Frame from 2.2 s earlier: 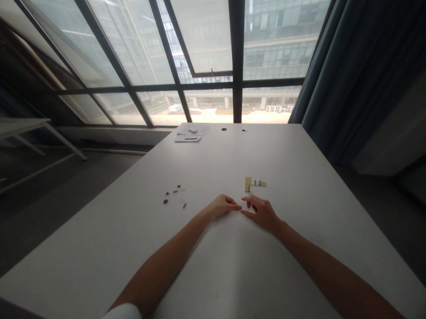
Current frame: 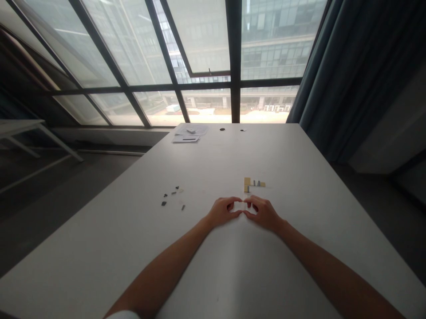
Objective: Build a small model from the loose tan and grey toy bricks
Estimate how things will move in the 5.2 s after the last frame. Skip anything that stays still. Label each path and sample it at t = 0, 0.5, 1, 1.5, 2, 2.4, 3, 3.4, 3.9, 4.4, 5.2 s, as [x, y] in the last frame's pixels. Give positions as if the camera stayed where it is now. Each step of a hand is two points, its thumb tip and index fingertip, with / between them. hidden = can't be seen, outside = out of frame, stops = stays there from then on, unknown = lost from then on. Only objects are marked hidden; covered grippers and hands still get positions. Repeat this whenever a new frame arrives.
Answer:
flat off-white toy plate: [240, 206] [241, 206] [244, 203] [246, 199] stops
right hand: [246, 211]/[244, 205] [246, 211]/[245, 205] [251, 201]/[251, 196] stops

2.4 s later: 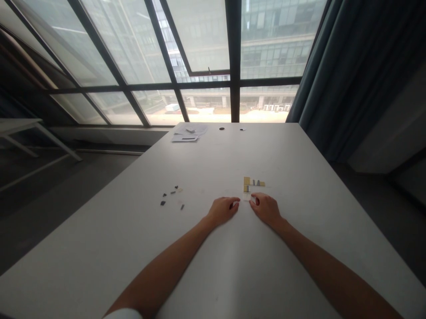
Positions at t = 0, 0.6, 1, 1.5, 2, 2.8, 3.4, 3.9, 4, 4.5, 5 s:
right hand: [252, 200]/[251, 197] [252, 200]/[251, 197] [251, 200]/[251, 197] [251, 200]/[250, 198] [251, 200]/[250, 197] [252, 200]/[251, 198] [244, 218]/[243, 221] stops

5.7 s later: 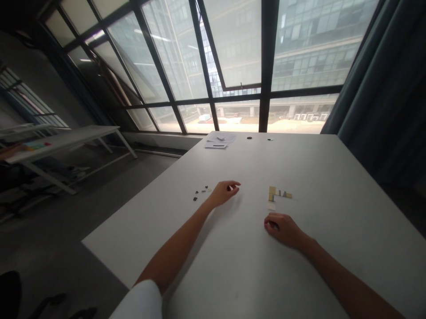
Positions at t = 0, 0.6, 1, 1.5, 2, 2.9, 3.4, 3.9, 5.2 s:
dark grey square toy brick: [195, 199] [191, 198] [193, 198] [195, 197] [209, 194] [267, 205] [271, 209] stops
left hand: [238, 189]/[240, 186] [195, 199]/[192, 196] [196, 199]/[194, 198] [197, 199]/[198, 195] [212, 196]/[213, 194] [266, 206]/[267, 206] [272, 212]/[271, 205] stops
right hand: [268, 225]/[268, 228] [268, 225]/[267, 228] [267, 224]/[267, 228] [268, 224]/[268, 227] [268, 224]/[267, 228] [273, 210]/[271, 205] [276, 209]/[275, 213] [275, 211]/[276, 215] [274, 212]/[271, 208]

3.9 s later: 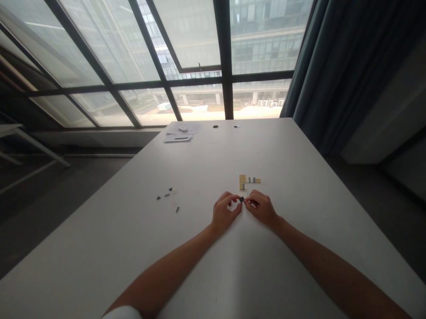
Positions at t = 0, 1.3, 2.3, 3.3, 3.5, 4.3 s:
dark grey square toy brick: [241, 199] [242, 200] [242, 200] [252, 187] stops
left hand: [240, 204]/[241, 199] [241, 204]/[241, 198] [240, 203]/[241, 199] [232, 196]/[236, 194] stops
right hand: [246, 201]/[247, 205] [245, 202]/[242, 199] [246, 202]/[242, 200] [254, 188]/[252, 187] stops

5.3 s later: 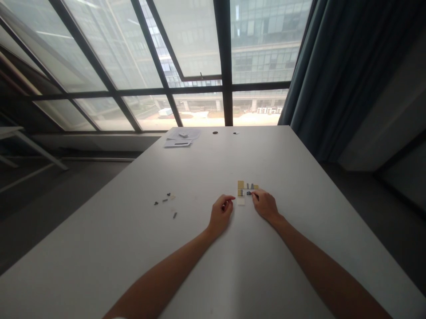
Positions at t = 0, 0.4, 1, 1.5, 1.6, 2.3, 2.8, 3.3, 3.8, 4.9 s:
small cream toy brick: [172, 198] [172, 198] [172, 198] [172, 198] [172, 198] [172, 198] [172, 198] [174, 199] [176, 199] [236, 207]
left hand: [231, 203]/[235, 200] [231, 203]/[235, 201] [229, 205]/[233, 205] [229, 205]/[233, 205] [229, 205]/[233, 205] [229, 205]/[233, 205] [229, 204]/[234, 204] [186, 193]/[184, 193] [175, 201]/[174, 197] [239, 205]/[232, 209]
right hand: [254, 194]/[251, 195] [256, 192]/[253, 194] [242, 221]/[246, 227] [241, 220]/[246, 226] [241, 220]/[246, 225] [241, 220]/[246, 225] [241, 219]/[247, 225] [241, 220]/[248, 225] [242, 220]/[248, 225] [240, 213]/[238, 207]

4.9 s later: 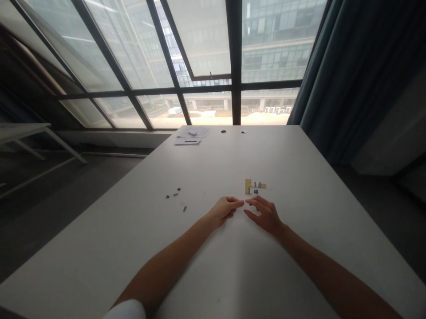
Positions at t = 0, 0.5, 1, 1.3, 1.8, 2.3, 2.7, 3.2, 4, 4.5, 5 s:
small cream toy brick: [244, 203] [247, 203] [246, 206] [245, 206] [246, 205] [245, 205] [245, 206] [246, 206] [246, 205] [260, 188] [270, 188]
left hand: [246, 202]/[239, 206] [248, 206]/[245, 199] [242, 210]/[243, 205] [242, 211]/[242, 205] [242, 211]/[242, 204] [242, 210]/[242, 205] [242, 211]/[242, 205] [242, 211]/[243, 205] [242, 210]/[242, 205] [239, 204]/[241, 199] [238, 203]/[241, 199]
right hand: [247, 210]/[245, 204] [249, 208]/[247, 204] [250, 209]/[248, 206] [249, 209]/[248, 206] [250, 209]/[248, 205] [250, 209]/[247, 205] [250, 209]/[247, 206] [249, 209]/[247, 205] [249, 209]/[247, 206] [261, 192]/[261, 190] [270, 188]/[269, 186]

